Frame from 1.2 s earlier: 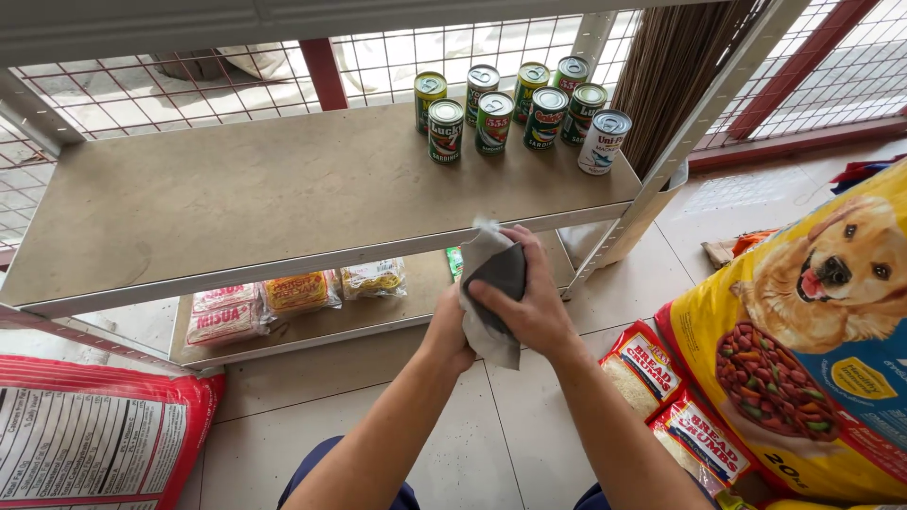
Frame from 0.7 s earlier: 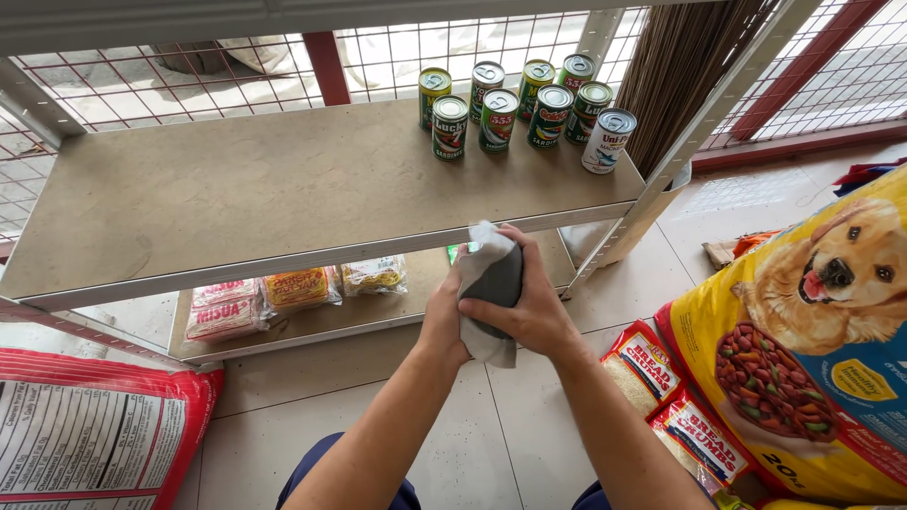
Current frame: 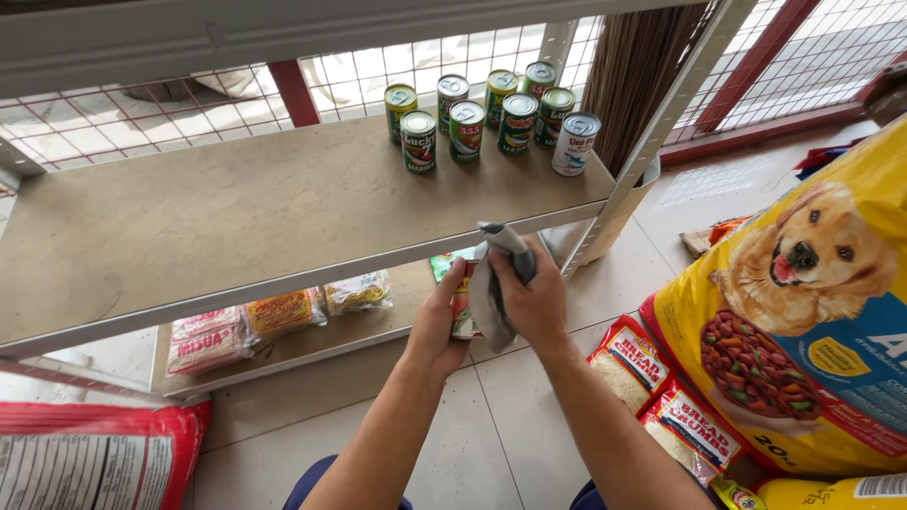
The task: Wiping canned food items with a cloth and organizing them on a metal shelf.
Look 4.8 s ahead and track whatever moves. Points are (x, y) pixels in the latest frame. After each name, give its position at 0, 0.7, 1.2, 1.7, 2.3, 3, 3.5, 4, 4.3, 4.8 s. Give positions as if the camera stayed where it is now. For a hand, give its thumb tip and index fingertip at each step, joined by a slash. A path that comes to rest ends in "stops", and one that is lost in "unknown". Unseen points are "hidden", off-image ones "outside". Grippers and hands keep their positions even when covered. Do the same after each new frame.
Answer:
gray and white cloth: (500, 279) (477, 287) (566, 240) (498, 253) (494, 267) (472, 285) (484, 295) (473, 289) (502, 262) (511, 265)
red beef loaf can: (476, 288) (451, 288) (451, 283) (460, 284) (470, 282) (460, 285) (453, 287) (455, 283) (456, 280) (465, 283)
left hand: (454, 259)/(477, 267) (430, 249)/(462, 254) (425, 242)/(459, 260) (429, 244)/(465, 260) (453, 249)/(471, 268) (443, 242)/(468, 262) (440, 236)/(461, 261) (446, 242)/(468, 264) (433, 241)/(458, 259) (441, 249)/(462, 261)
right hand: (483, 250)/(492, 246) (461, 273)/(474, 235) (571, 220)/(578, 214) (464, 268)/(485, 236) (473, 252)/(489, 236) (440, 301)/(472, 229) (447, 307)/(473, 238) (448, 314)/(485, 227) (475, 249)/(501, 242) (482, 249)/(516, 230)

